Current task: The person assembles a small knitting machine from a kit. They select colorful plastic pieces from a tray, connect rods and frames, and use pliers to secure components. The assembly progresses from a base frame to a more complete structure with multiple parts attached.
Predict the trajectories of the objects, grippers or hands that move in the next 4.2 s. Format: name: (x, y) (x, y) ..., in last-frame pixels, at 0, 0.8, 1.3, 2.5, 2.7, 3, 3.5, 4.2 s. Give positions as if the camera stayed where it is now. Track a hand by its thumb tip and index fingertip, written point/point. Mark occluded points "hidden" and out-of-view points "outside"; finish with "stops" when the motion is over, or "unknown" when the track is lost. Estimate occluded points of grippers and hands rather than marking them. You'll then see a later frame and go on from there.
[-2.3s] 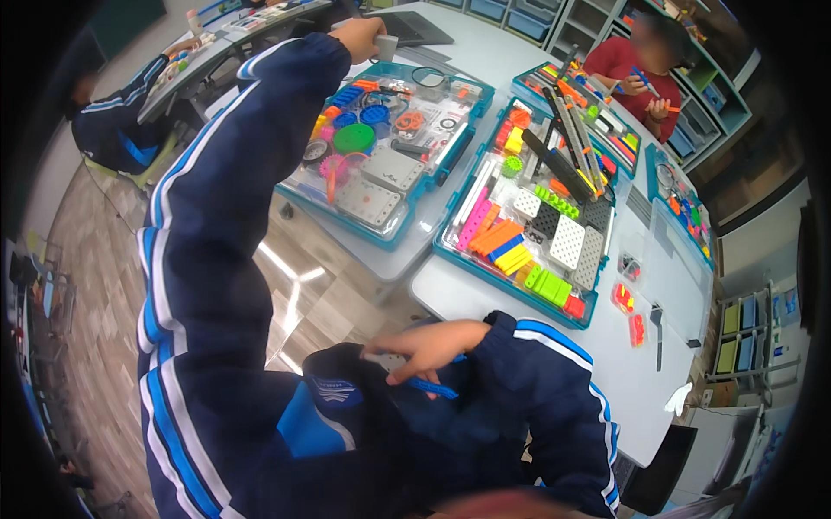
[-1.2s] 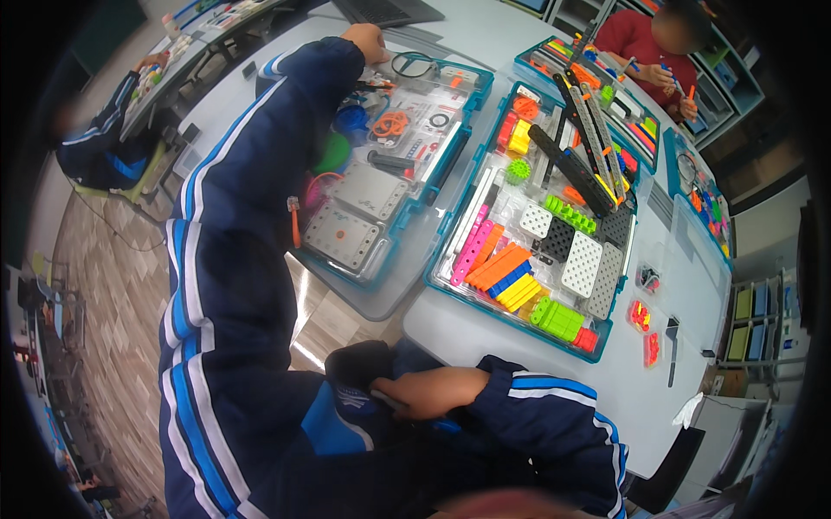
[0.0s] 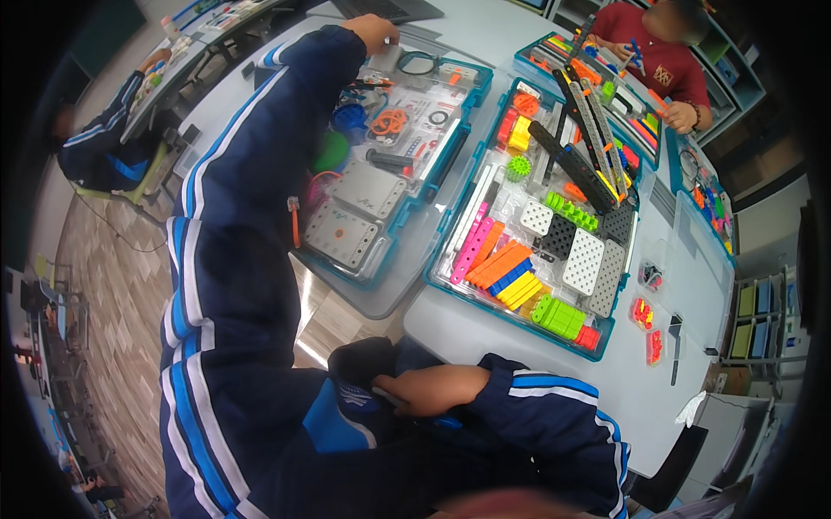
blue-handled gray pliers: (405, 406) (401, 405) (402, 405) (400, 404) (400, 403) (405, 404) (717, 344) (716, 358)
left hand: (376, 50)/(392, 40) (372, 61)/(375, 52) (375, 62)/(386, 49) (378, 60)/(391, 41) (381, 44)/(396, 31) (368, 192)/(391, 172) (662, 371)/(670, 369) (673, 339)/(675, 321)
right hand: (398, 414)/(380, 387) (397, 416)/(378, 387) (398, 414)/(383, 389) (395, 414)/(377, 387) (395, 416)/(379, 386) (390, 417)/(360, 377) (720, 331)/(728, 288) (707, 343)/(710, 346)

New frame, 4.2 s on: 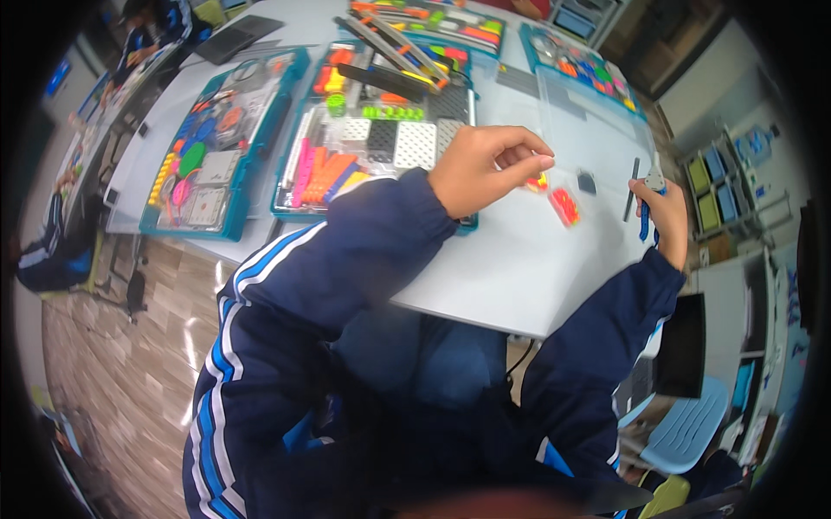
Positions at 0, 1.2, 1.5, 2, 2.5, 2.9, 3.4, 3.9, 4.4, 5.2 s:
blue-handled gray pliers: (652, 195) (517, 34) (589, 48) (618, 54) (613, 50) (612, 52) (612, 53) (615, 53) (618, 52) (627, 53)
black and gray beam frame assembly: (392, 58) (462, 24) (531, 26) (565, 37) (557, 42) (555, 44) (556, 48) (561, 51) (564, 54) (570, 56)
thin dark gray beam: (631, 189) (326, 33) (336, 34) (342, 42) (347, 48) (360, 54) (360, 64) (356, 78) (352, 93) (311, 130)
left hand: (546, 166)/(545, 153) (326, 46)/(326, 49) (340, 46)/(327, 54) (355, 66)/(330, 62) (359, 60)/(327, 61) (369, 57)/(346, 63) (366, 37)/(373, 51) (362, 50)/(359, 53) (347, 107)/(340, 99) (303, 166)/(292, 160)
right hand: (631, 182)/(639, 187) (474, 28)/(498, 31) (540, 30)/(559, 39) (571, 34)/(588, 42) (563, 35)/(582, 43) (565, 37)/(583, 45) (565, 41)/(583, 47) (569, 39)/(586, 45) (572, 42)/(587, 44) (576, 44)/(593, 45)

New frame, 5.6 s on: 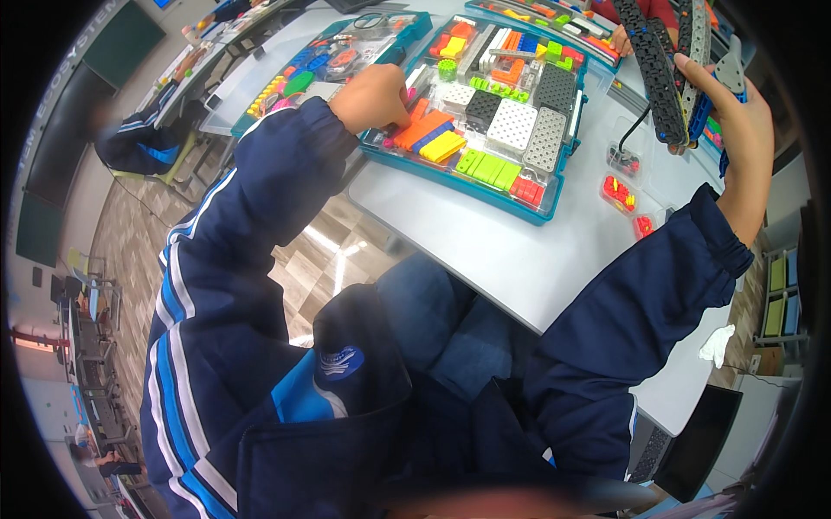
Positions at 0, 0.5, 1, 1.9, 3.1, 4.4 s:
blue-handled gray pliers: (730, 84) (727, 83) (725, 81) (723, 84) (728, 91) (713, 138)
black and gray beam frame assembly: (674, 71) (671, 71) (668, 72) (668, 76) (678, 76) (661, 94)
pink perforated beam: (405, 111) (405, 111) (415, 114) (416, 121) stops
left hand: (404, 122)/(397, 108) (410, 110)/(400, 100) (427, 117)/(404, 114) (421, 115)/(401, 115) (402, 97)/(398, 91) (667, 145)/(657, 117)
right hand: (683, 60)/(702, 71) (683, 62)/(702, 72) (679, 61)/(698, 72) (678, 63)/(696, 69) (686, 69)/(701, 82) (668, 98)/(688, 118)

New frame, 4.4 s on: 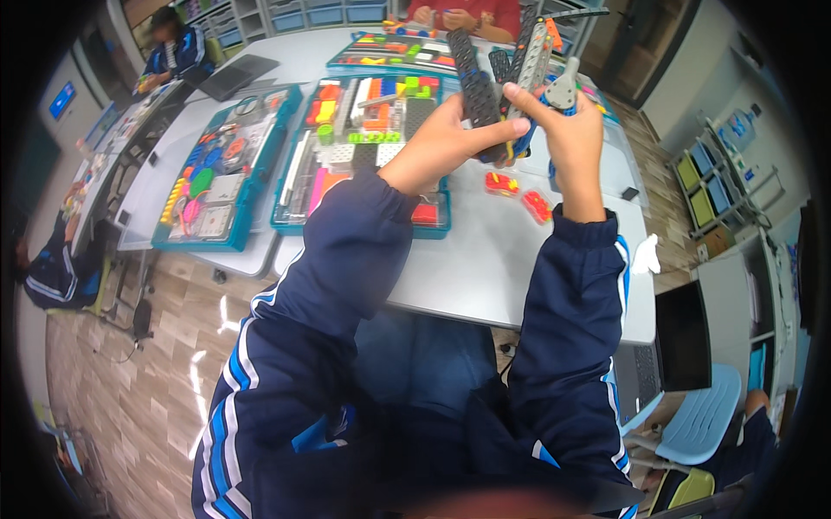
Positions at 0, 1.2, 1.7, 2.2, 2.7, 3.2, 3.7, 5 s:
blue-handled gray pliers: (561, 104) (553, 161) (545, 153) (569, 152) (567, 146) (569, 149) (571, 152) (559, 158)
black and gray beam frame assembly: (506, 91) (486, 129) (484, 133) (482, 136) (496, 152) (501, 156) (501, 159) (475, 136)
small yellow piece with red connectors: hidden (527, 89) (526, 96) (519, 85) (541, 120) (540, 121) (542, 128) (550, 128)
left hand: (520, 131)/(508, 110) (488, 129)/(489, 121) (455, 106)/(479, 113) (452, 105)/(472, 105) (477, 126)/(494, 141) (481, 133)/(497, 149) (480, 135)/(498, 151) (450, 114)/(464, 119)
right hand: (513, 92)/(536, 99) (550, 128)/(535, 135) (519, 137)/(522, 132) (556, 126)/(546, 119) (544, 129)/(546, 124) (546, 128)/(547, 124) (544, 132)/(548, 131) (559, 128)/(553, 124)

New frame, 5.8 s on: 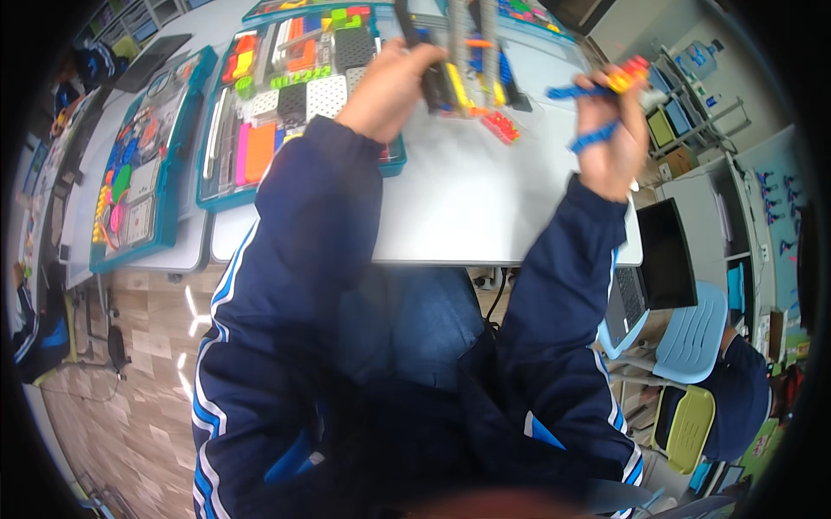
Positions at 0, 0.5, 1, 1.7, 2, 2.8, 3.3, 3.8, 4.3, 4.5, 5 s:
blue-handled gray pliers: (617, 104) (645, 304) (613, 253) (520, 185) (516, 189) (516, 186) (515, 187) (513, 198) (560, 232) (557, 183) (538, 158)
black and gray beam frame assembly: (465, 58) (594, 172) (571, 164) stops
small yellow piece with red connectors: (628, 75) (669, 285) (614, 217) (506, 134) (484, 115) (506, 126) (517, 148) (508, 153) (501, 143) (510, 162) (512, 151)
left hand: (444, 50)/(444, 46) (583, 171)/(573, 164) (536, 160)/(527, 157) (502, 154)/(504, 132) (487, 127)/(501, 112) (499, 123)/(507, 126) (504, 153)/(511, 145) (498, 164)/(508, 157) (491, 156)/(499, 151) (499, 171)/(509, 167) (503, 162)/(510, 161)
right hand: (643, 87)/(623, 69) (682, 296)/(671, 275) (629, 222)/(615, 211) (516, 150)/(511, 149) (486, 170)/(493, 173) (497, 192)/(530, 207) (496, 190)/(526, 211) (497, 211)/(522, 219) (539, 243)/(555, 242) (540, 203)/(557, 200) (530, 159)/(531, 120)

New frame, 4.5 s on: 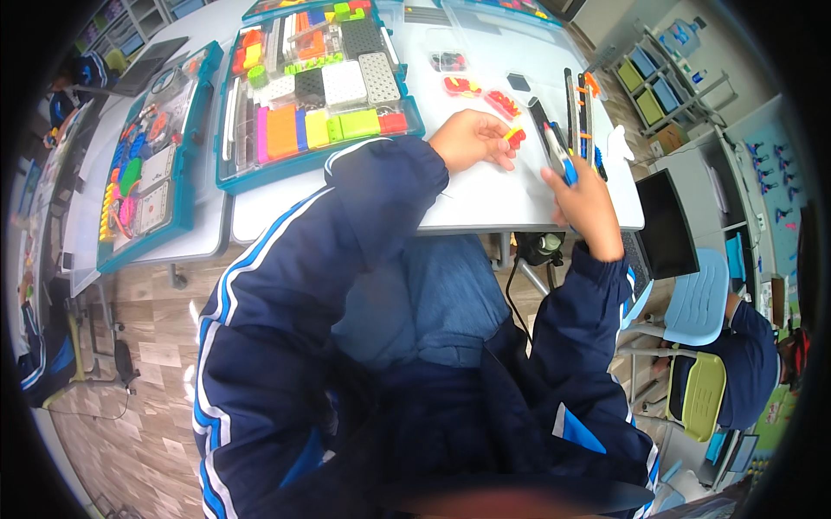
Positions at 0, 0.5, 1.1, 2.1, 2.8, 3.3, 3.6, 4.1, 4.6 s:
blue-handled gray pliers: (560, 153) (540, 132) (534, 126) (527, 126) (530, 124) (529, 121) (528, 122) (526, 168) (525, 172)
small yellow piece with red connectors: (514, 136) (515, 126) (513, 124) (520, 140) (515, 128) (500, 98) (498, 93) (517, 108) (517, 117)
left hand: (506, 145)/(514, 141) (508, 136)/(514, 136) (510, 135)/(515, 134) (520, 142)/(527, 157) (517, 129)/(523, 143) (505, 108)/(509, 116) (501, 106)/(504, 109) (512, 119)/(513, 113) (510, 131)/(517, 123)
right hand: (546, 172)/(561, 170) (533, 133)/(530, 98) (528, 121)/(522, 87) (527, 135)/(523, 99) (526, 130)/(522, 101) (522, 125)/(524, 101) (521, 123)/(521, 115) (528, 157)/(505, 156) (528, 160)/(501, 161)

